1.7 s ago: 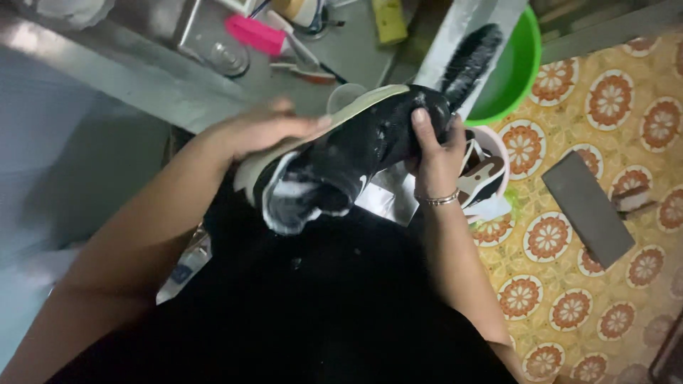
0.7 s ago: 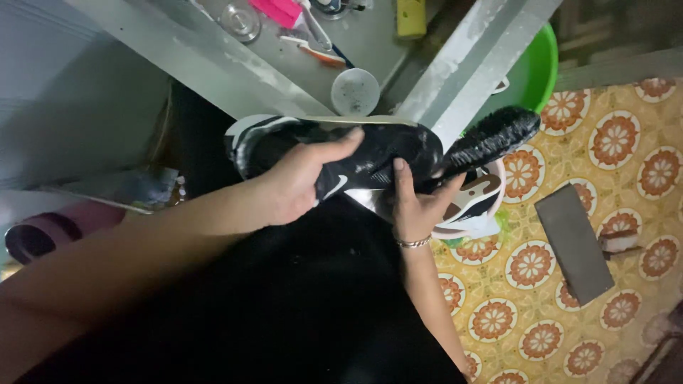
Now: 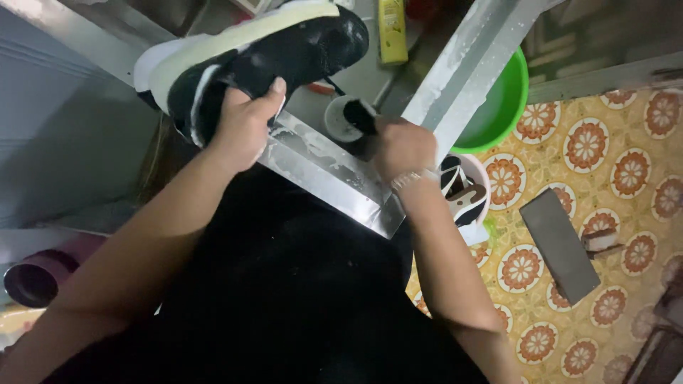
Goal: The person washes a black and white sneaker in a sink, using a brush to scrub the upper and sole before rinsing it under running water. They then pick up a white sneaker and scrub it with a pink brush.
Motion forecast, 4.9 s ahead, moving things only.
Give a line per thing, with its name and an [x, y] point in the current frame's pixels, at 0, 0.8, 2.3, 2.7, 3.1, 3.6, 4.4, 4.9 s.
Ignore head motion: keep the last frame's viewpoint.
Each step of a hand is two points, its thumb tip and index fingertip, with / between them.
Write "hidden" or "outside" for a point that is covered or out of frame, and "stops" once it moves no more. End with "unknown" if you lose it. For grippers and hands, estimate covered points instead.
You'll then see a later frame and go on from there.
black and white sneaker: [251, 66] [264, 95] [314, 113] [317, 112] [317, 111] [363, 84] [360, 89] [355, 97]
black scrub brush: [365, 121] [429, 107] [391, 120] [358, 120] [360, 141] [393, 134] [362, 135] [385, 145]
left hand: [284, 87]/[290, 75] [281, 154]/[298, 130] [291, 154]/[339, 114] [312, 161]/[338, 123] [304, 133]/[324, 138] [250, 59]/[354, 71] [286, 56]/[363, 88] [280, 49]/[369, 79]
right hand: [381, 148]/[385, 138] [422, 153]/[431, 118] [377, 152]/[383, 141] [363, 155]/[369, 144] [376, 164]/[381, 153] [385, 165]/[390, 155] [378, 160]/[383, 149] [380, 165]/[384, 155]

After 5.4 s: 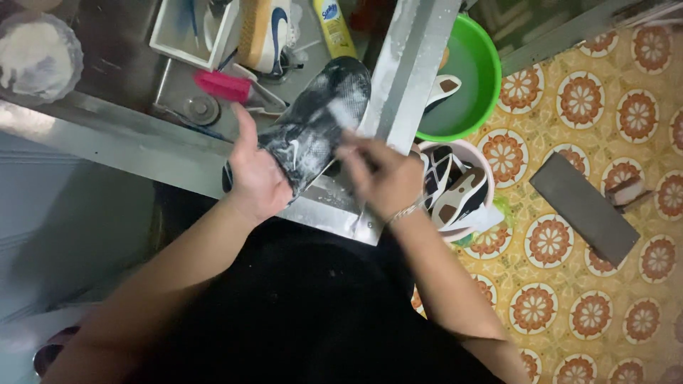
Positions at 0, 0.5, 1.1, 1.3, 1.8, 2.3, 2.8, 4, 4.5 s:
black and white sneaker: [307, 130] [305, 137] [304, 140] [305, 140] [294, 137] [286, 140] [289, 137] [291, 142] [295, 149]
black scrub brush: [344, 128] [363, 95] [353, 96] [324, 119] [402, 106] [339, 144] [365, 135] [362, 140] [331, 160]
left hand: [234, 102]/[317, 108] [234, 104]/[321, 109] [239, 114]/[320, 115] [276, 141]/[322, 137] [310, 170]/[310, 176] [273, 124]/[313, 115] [272, 122]/[306, 110] [324, 196]/[336, 165] [325, 216]/[334, 178]
right hand: [352, 144]/[361, 132] [358, 125]/[368, 107] [354, 128]/[358, 111] [353, 138]/[357, 122] [388, 143]/[397, 131] [356, 161]/[357, 143] [370, 159]/[372, 151] [365, 173]/[367, 160] [344, 184]/[341, 168]

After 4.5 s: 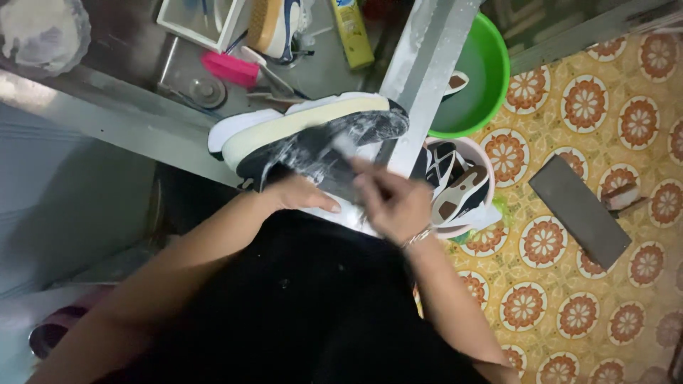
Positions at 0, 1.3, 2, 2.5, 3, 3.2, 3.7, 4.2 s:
black and white sneaker: [304, 141] [296, 137] [304, 136] [295, 128] [327, 98] [324, 101] [335, 101] [343, 99]
black scrub brush: [344, 155] [297, 164] [330, 143] [341, 150] [363, 125] [355, 124] [342, 158] [387, 138]
left hand: [330, 210]/[342, 172] [344, 214]/[350, 199] [353, 214]/[357, 178] [333, 186]/[343, 163] [232, 70]/[312, 57] [239, 56]/[314, 60] [277, 71]/[343, 72] [278, 73]/[344, 73]
right hand: [355, 180]/[353, 164] [341, 166]/[327, 155] [364, 155]/[360, 142] [364, 170]/[364, 154] [380, 151]/[382, 136] [370, 157]/[371, 142] [382, 168]/[387, 164] [396, 167]/[399, 154]

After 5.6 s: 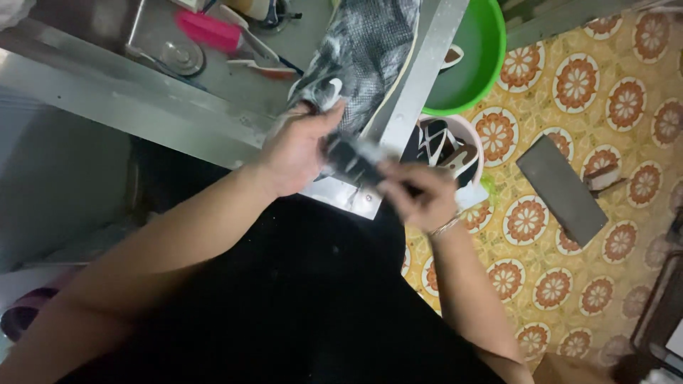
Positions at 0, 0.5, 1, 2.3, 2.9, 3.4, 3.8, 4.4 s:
black and white sneaker: [352, 75] [319, 83] [306, 73] [266, 86] [332, 88] [260, 59] [265, 70] [320, 33]
black scrub brush: [361, 165] [365, 141] [301, 169] [347, 148] [333, 162] [370, 114] [354, 119] [333, 126]
left hand: [337, 104]/[348, 100] [303, 73]/[314, 67] [279, 62]/[292, 64] [310, 157]/[307, 121] [285, 100]/[311, 101] [247, 71]/[255, 60] [283, 137]/[267, 108] outside
right hand: [392, 177]/[396, 166] [371, 168]/[377, 155] [334, 176]/[338, 163] [354, 172]/[358, 159] [355, 180]/[364, 170] [378, 143]/[383, 123] [331, 136]/[335, 127] [309, 28]/outside

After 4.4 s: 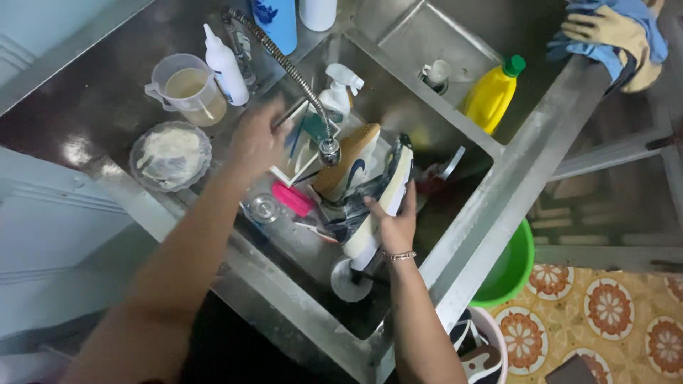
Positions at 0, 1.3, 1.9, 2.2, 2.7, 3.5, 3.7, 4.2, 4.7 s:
black and white sneaker: [374, 203] [398, 185] [376, 192] [364, 210] [361, 205] [408, 181] [413, 179] [434, 177] [432, 177]
chrome flexible faucet sprayer: [329, 149] [313, 146] [356, 117] [361, 111] [361, 113] [364, 119] stops
left hand: [294, 129]/[279, 107] [329, 150]/[327, 165] [343, 132]/[351, 128] [348, 126]/[361, 118] [348, 129]/[359, 128] [348, 135]/[355, 137] stops
right hand: [367, 200]/[397, 181] [386, 182]/[432, 167] [373, 187]/[413, 171] [359, 206]/[390, 185] [361, 194]/[386, 179] [409, 170]/[422, 165] [419, 168]/[428, 167] [442, 167]/[446, 165] [445, 168]/[437, 162]

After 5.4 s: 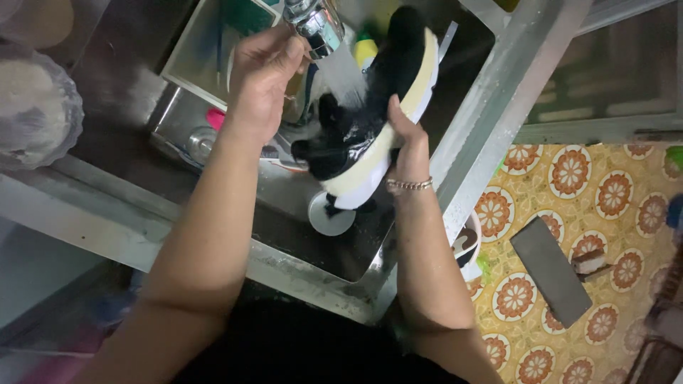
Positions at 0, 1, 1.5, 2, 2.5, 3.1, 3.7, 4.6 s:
black and white sneaker: [368, 112] [345, 156] [346, 132] [356, 108] [377, 93] [404, 83] [415, 74] [393, 57]
left hand: [295, 44]/[312, 42] [299, 45]/[316, 41] [298, 49]/[315, 42] [294, 54]/[312, 46] [291, 55]/[305, 50] [293, 59]/[307, 51] [291, 59]/[305, 58] [289, 52]/[303, 49]
right hand: [396, 98]/[376, 93] [377, 149]/[351, 142] [375, 113]/[349, 108] [359, 135]/[361, 99] [377, 126]/[385, 96] [388, 106]/[413, 84] [402, 91]/[433, 80] [407, 88]/[446, 50]

